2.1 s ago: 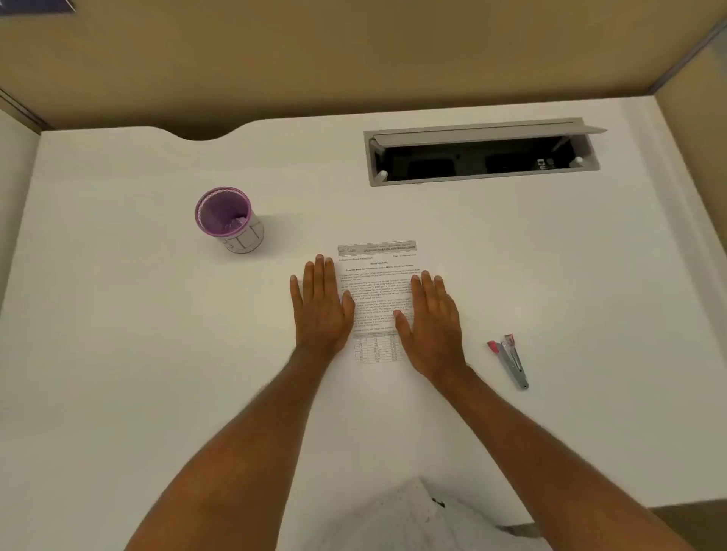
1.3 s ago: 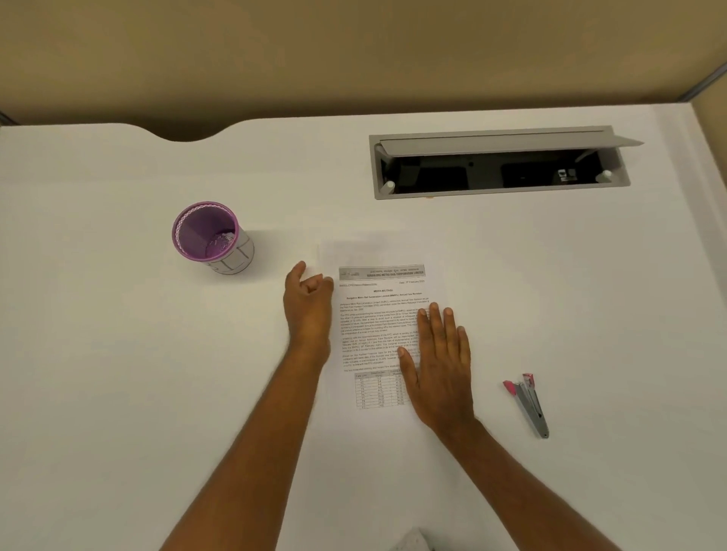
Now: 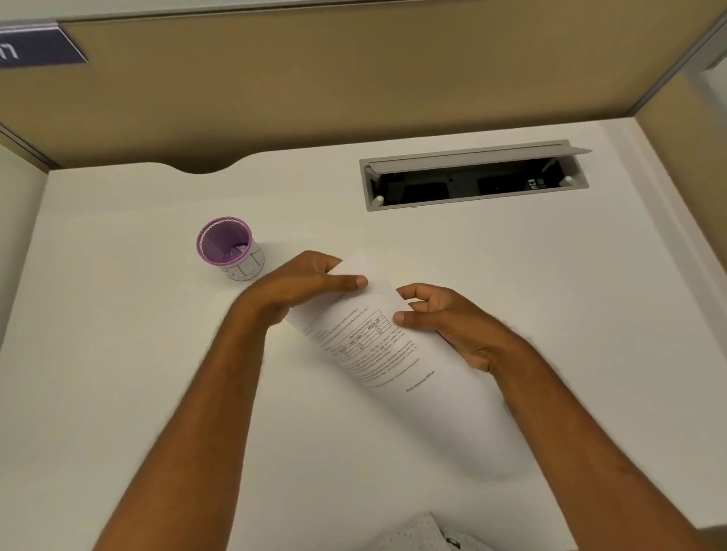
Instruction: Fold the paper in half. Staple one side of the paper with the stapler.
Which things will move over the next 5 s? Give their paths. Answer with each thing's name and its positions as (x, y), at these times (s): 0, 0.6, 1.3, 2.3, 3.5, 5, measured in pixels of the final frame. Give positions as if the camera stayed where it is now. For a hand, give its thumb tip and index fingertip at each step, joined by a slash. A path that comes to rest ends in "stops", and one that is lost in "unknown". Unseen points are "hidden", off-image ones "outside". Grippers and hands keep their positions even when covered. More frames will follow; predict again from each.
printed paper sheets: (411, 375) (401, 390) (435, 390) (448, 380) stops
small metal stapler with pink tips: (510, 374) (510, 374) (491, 345) (419, 341) (413, 337) (413, 337)
left hand: (368, 278)/(359, 289) (364, 313)/(361, 320) (375, 329)/(375, 332) (391, 323)/(390, 327) stops
right hand: (394, 319)/(390, 303) (480, 365)/(494, 339) (483, 340)/(504, 323) (407, 342)/(409, 326) (405, 335)/(406, 323) (403, 336)/(406, 323)

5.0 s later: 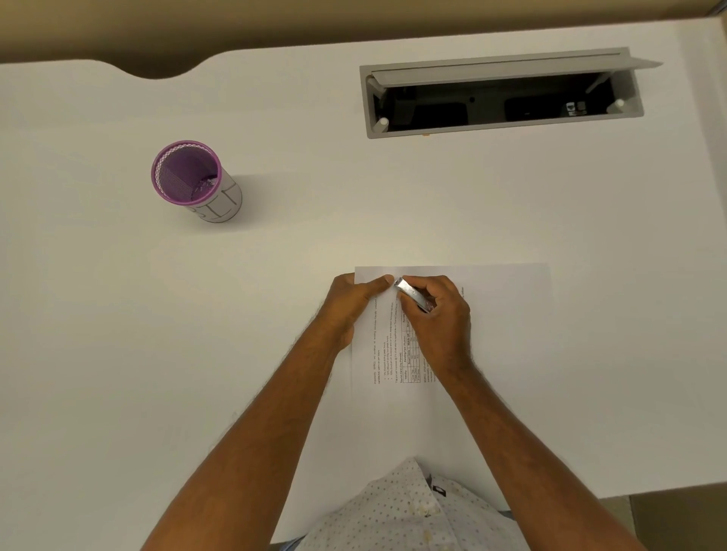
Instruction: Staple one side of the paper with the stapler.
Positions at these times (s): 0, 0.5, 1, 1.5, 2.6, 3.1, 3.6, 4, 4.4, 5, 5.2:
small metal stapler with pink tips: (416, 295) (415, 293) (417, 288) (417, 291) (416, 297) (414, 296) (408, 300) (414, 297) (411, 297) (407, 303) (401, 310)
right hand: (404, 294)/(408, 279) (402, 290)/(407, 273) (406, 278)/(405, 272) (410, 275)/(406, 273) (411, 301)/(409, 281) (407, 299)/(408, 278) (403, 302)/(404, 283) (407, 300)/(408, 285) (405, 298)/(407, 284) (399, 305)/(401, 293) (391, 310)/(391, 299)

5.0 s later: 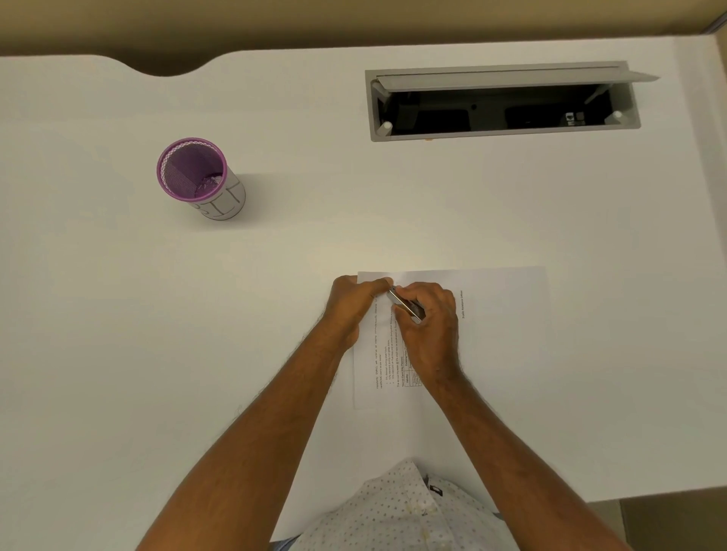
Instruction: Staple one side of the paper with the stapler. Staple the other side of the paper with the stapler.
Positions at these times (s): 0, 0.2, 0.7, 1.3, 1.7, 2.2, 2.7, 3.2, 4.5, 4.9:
printed paper sheets: (453, 340) (453, 338) (453, 339) (452, 339) (452, 340) (457, 344) (510, 341) (468, 360) (435, 350) (437, 349)
small metal stapler with pink tips: (407, 304) (401, 311) (415, 300) (413, 300) (428, 289) (455, 274) (531, 292) (429, 330) (392, 310) (391, 308)
left hand: (389, 278)/(386, 284) (388, 277)/(384, 281) (389, 274)/(382, 281) (390, 277)/(386, 281) (391, 279)/(388, 284) (418, 273)/(416, 277) (478, 255)/(481, 248) (372, 282)/(380, 292) (366, 283)/(372, 291) (365, 284)/(372, 292)
right hand: (399, 306)/(401, 295) (391, 311)/(392, 300) (404, 303)/(406, 284) (402, 301)/(405, 283) (420, 279)/(421, 270) (438, 282)/(443, 274) (524, 285)/(545, 289) (418, 341)/(433, 320) (385, 315)/(388, 305) (385, 310)/(387, 299)

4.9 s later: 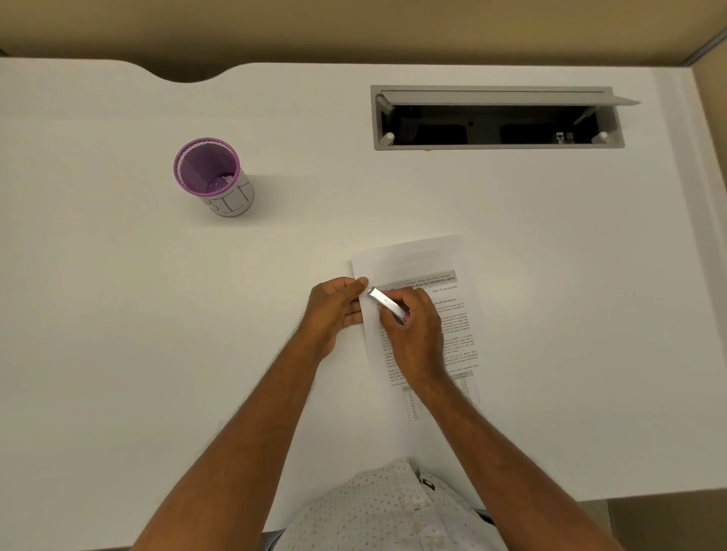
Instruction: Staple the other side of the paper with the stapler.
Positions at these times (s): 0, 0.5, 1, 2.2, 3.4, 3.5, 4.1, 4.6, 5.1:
right hand: (382, 306)/(385, 296) (386, 292)/(388, 285) (385, 306)/(386, 289) (384, 294)/(384, 290) (388, 303)/(392, 291) (388, 302)/(390, 289) (383, 298)/(383, 281) (377, 302)/(377, 285) (381, 299)/(382, 282)

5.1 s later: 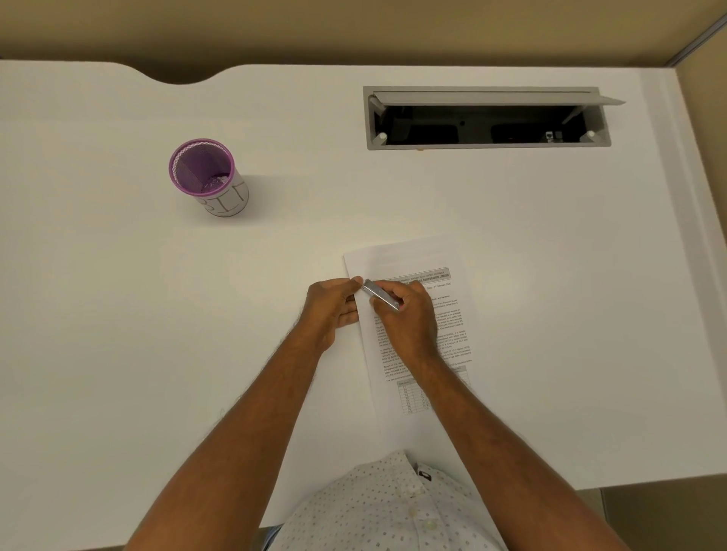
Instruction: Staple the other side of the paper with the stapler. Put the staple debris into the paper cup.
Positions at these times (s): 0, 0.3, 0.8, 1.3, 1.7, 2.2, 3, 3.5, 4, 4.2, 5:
printed paper sheets: (420, 341) (422, 340) (422, 341) (416, 342) (404, 343) stops
small metal stapler with pink tips: (383, 294) (383, 293) (385, 288) (410, 286) (489, 290) (491, 293) stops
left hand: (361, 280)/(362, 286) (360, 280)/(362, 288) (360, 281)/(362, 287) (359, 278)/(361, 295) (351, 272)/(345, 292) (354, 274)/(339, 281) (352, 291)/(336, 262) (352, 295)/(337, 263) (352, 294)/(337, 262) (351, 294)/(337, 263) (244, 178)/(167, 168)
right hand: (376, 296)/(377, 280) (375, 292)/(378, 277) (377, 282)/(381, 276) (403, 291)/(404, 276) (492, 309)/(497, 280) (455, 295)/(455, 277) (368, 273)/(362, 260) (366, 273)/(361, 267) (366, 271)/(368, 269) (366, 271)/(368, 272) (206, 148)/(203, 142)

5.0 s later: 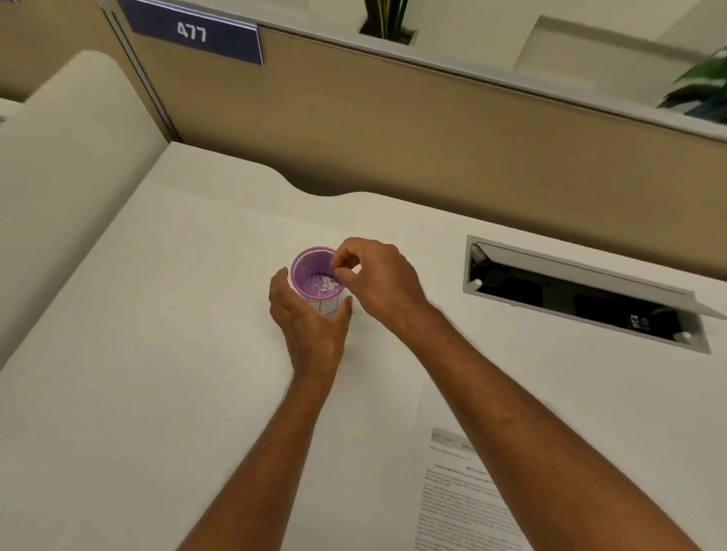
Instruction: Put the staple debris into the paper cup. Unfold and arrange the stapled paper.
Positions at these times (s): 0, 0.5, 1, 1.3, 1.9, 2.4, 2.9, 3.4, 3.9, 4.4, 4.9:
printed paper sheets: (477, 511) (477, 511) (477, 511) (477, 511) (477, 511) (477, 511) (468, 529) (481, 523) (607, 440) (554, 457) (541, 448)
left hand: (354, 296)/(290, 270) (346, 285)/(295, 264) (350, 319)/(292, 295) (439, 434)/(406, 390) (466, 503)/(442, 450) (464, 503)/(442, 450) (462, 500)/(441, 448) (470, 468)/(415, 403) (553, 382)/(593, 373) (513, 409)/(532, 397) (494, 391)/(510, 390)
right hand: (338, 268)/(336, 262) (329, 266)/(327, 259) (406, 315)/(403, 306) (507, 478)/(515, 452) (513, 526)/(557, 519) (511, 507)/(543, 511) (500, 498)/(515, 491) (543, 514)/(539, 494) (698, 486)/(704, 450) (644, 470)/(664, 454) (631, 467)/(643, 447)

